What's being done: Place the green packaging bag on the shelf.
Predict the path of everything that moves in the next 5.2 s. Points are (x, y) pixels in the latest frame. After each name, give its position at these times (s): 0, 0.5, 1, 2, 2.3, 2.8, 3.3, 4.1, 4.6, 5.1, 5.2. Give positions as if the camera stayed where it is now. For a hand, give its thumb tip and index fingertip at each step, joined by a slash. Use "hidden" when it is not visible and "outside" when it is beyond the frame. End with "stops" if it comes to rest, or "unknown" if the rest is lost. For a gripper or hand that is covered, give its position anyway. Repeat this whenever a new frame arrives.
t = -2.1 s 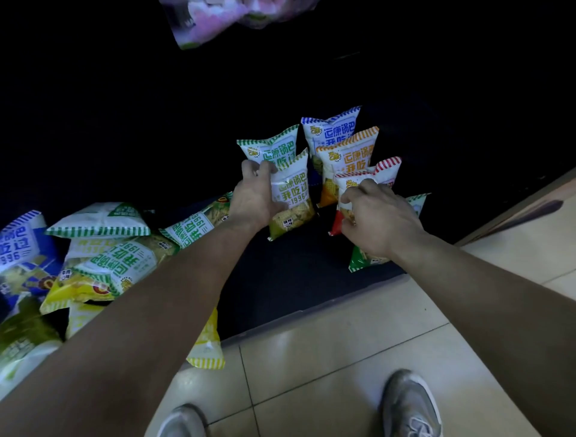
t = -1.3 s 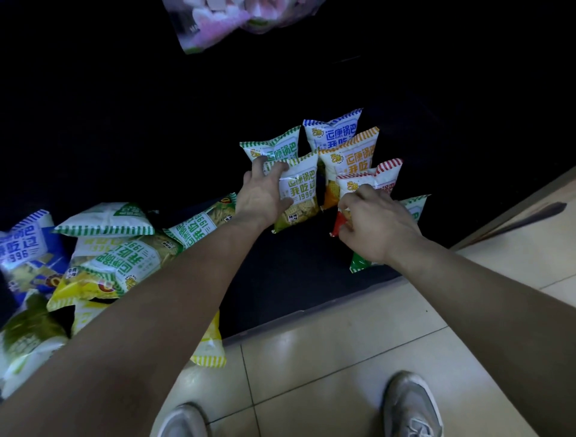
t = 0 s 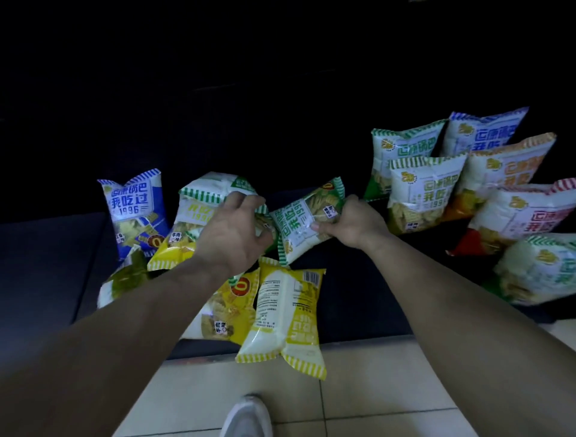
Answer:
green and white snack bag: (306, 219) (351, 206) (467, 265) (447, 253) (431, 241) (441, 238) (448, 238) (452, 240) (445, 231) stops
left hand: (268, 228)/(260, 195) (300, 234)/(277, 179) (416, 311)/(392, 255) (428, 282)/(414, 213) (433, 256)/(404, 194) (440, 249)/(428, 199) (450, 244)/(435, 193) (445, 242)/(424, 176) (254, 322)/(241, 253) (221, 310)/(215, 254) (226, 314)/(219, 255)
right hand: (309, 225)/(344, 209) (369, 231)/(387, 169) (490, 321)/(537, 172) (477, 298)/(479, 216) outside outside outside outside/(573, 246) (354, 312)/(361, 275) (295, 379)/(276, 309) (297, 368)/(275, 306)

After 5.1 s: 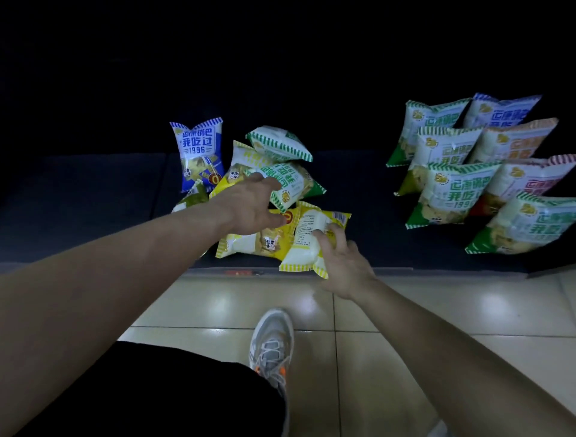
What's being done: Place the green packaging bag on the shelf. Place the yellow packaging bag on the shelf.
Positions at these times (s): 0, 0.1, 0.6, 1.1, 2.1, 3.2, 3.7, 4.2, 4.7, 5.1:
yellow and white snack bag: (312, 239) (312, 238) (328, 229) (333, 222) (480, 234) (480, 230) (479, 232) (492, 234) (473, 231) (473, 231)
left hand: (287, 217)/(279, 181) (290, 220)/(283, 182) (291, 219)/(284, 182) (289, 218)/(283, 182) (482, 240)/(464, 188) (475, 233)/(462, 195) (477, 232)/(462, 197) (484, 233)/(471, 187) (372, 229)/(356, 179) (230, 239)/(223, 200)
right hand: (324, 285)/(314, 234) (327, 277)/(314, 231) (344, 222)/(342, 205) (340, 227)/(341, 193) outside outside outside/(574, 261) outside (516, 231)/(512, 202) (322, 211)/(322, 180)

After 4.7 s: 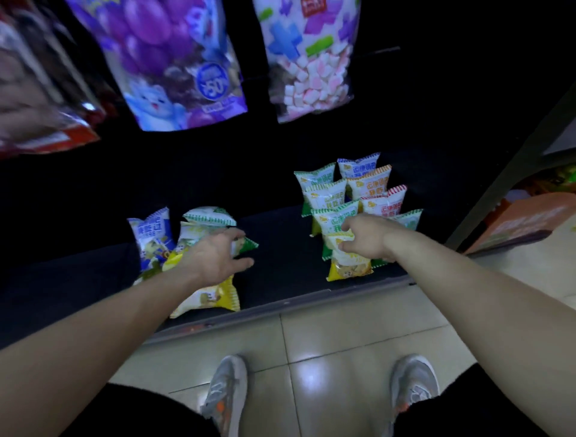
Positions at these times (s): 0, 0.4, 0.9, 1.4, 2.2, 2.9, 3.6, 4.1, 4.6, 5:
green and white snack bag: (238, 244) (238, 244) (214, 245) (249, 247) (266, 263) (271, 268) (262, 255) (273, 236) (275, 214) (280, 201)
left hand: (252, 261)/(243, 233) (167, 293)/(164, 266) (154, 292)/(154, 271) (188, 270)/(186, 250) (246, 273)/(254, 243) (245, 270)/(240, 251) (234, 266)/(223, 237) (261, 243)/(247, 215) (275, 221)/(265, 193) (278, 205)/(273, 183)
right hand: (338, 243)/(343, 226) (234, 258)/(234, 237) (216, 259)/(222, 245) (254, 239)/(261, 239) (270, 268)/(265, 255) (284, 274)/(277, 245) (268, 278)/(271, 237) (275, 269)/(284, 210) (324, 210)/(333, 184) (318, 195)/(322, 176)

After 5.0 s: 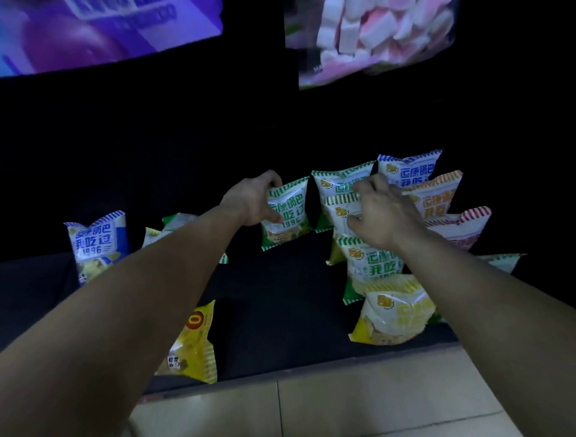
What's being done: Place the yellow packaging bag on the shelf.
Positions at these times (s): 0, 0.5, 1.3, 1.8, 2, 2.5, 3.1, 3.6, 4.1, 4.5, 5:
green and white snack bag: (285, 214) (288, 208) (275, 198) stops
green and white snack bag: (180, 224) (180, 224) (180, 224) (172, 238) (173, 236) (183, 245) (230, 350) (272, 285) (286, 255) (291, 246) (294, 242)
left hand: (283, 221)/(277, 185) (279, 205)/(277, 176) (75, 316)/(59, 270) (63, 302)/(48, 263) (66, 309)/(53, 271) (78, 287)/(66, 246) (201, 352)/(207, 278) (266, 278)/(249, 239) (275, 248)/(259, 226) (275, 235)/(261, 213) (277, 230)/(261, 209)
right hand: (348, 213)/(356, 182) (351, 220)/(357, 194) (223, 266)/(236, 219) (178, 269)/(192, 230) (177, 261)/(187, 231) (175, 218)/(190, 196) (227, 300)/(232, 256) (352, 243)/(353, 240) (356, 231)/(355, 224) (366, 238)/(365, 232) (361, 238)/(360, 233)

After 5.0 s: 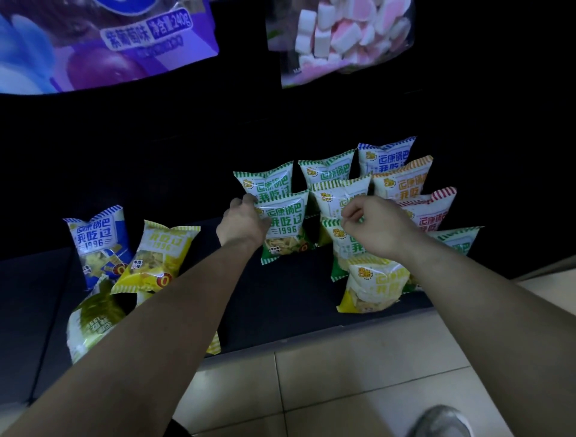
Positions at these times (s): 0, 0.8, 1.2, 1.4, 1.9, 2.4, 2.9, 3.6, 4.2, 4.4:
green and white snack bag: (284, 226) (274, 217) stops
yellow and white snack bag: (213, 343) (213, 343) (213, 343) (183, 317) (194, 320) (199, 283) (233, 282) (270, 267) (292, 257) (293, 258)
left hand: (269, 217)/(252, 198) (195, 278)/(177, 231) (55, 393)/(58, 332) (57, 375)/(58, 323) (83, 355)/(86, 309) (59, 358)/(61, 299) (169, 367)/(154, 278) (267, 285)/(252, 244) (288, 263)/(279, 225) (290, 260)/(282, 223)
right hand: (342, 218)/(341, 215) (272, 253)/(275, 218) (179, 345)/(180, 303) (168, 345)/(178, 301) (173, 359)/(183, 302) (181, 360)/(198, 268) (230, 390)/(251, 264) (350, 267)/(358, 218) (353, 254)/(367, 212) (351, 255)/(362, 213)

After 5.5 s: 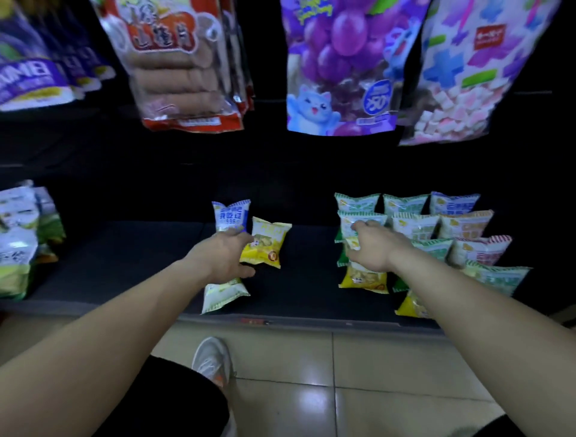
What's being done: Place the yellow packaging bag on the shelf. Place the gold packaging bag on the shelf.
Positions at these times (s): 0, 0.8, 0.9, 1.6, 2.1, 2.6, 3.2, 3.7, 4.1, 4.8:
yellow and white snack bag: (265, 241) (262, 240) (262, 240) (269, 245) (324, 254) (386, 268) (382, 288) (394, 290) (396, 290) (371, 299)
left hand: (255, 272)/(252, 238) (220, 264)/(214, 238) (219, 267)/(215, 241) (233, 260)/(227, 234) (298, 260)/(290, 216) (377, 272)/(368, 240) (374, 289)/(373, 263) (388, 289)/(384, 263) (390, 283)/(380, 253) (261, 270)/(251, 244)
right hand: (346, 249)/(354, 222) (265, 246)/(285, 246) (263, 246)/(283, 247) (276, 263)/(287, 246) (347, 283)/(348, 244) (412, 296)/(417, 248) (453, 285)/(460, 259) (452, 285)/(460, 259) (448, 281)/(457, 256) (337, 273)/(339, 248)

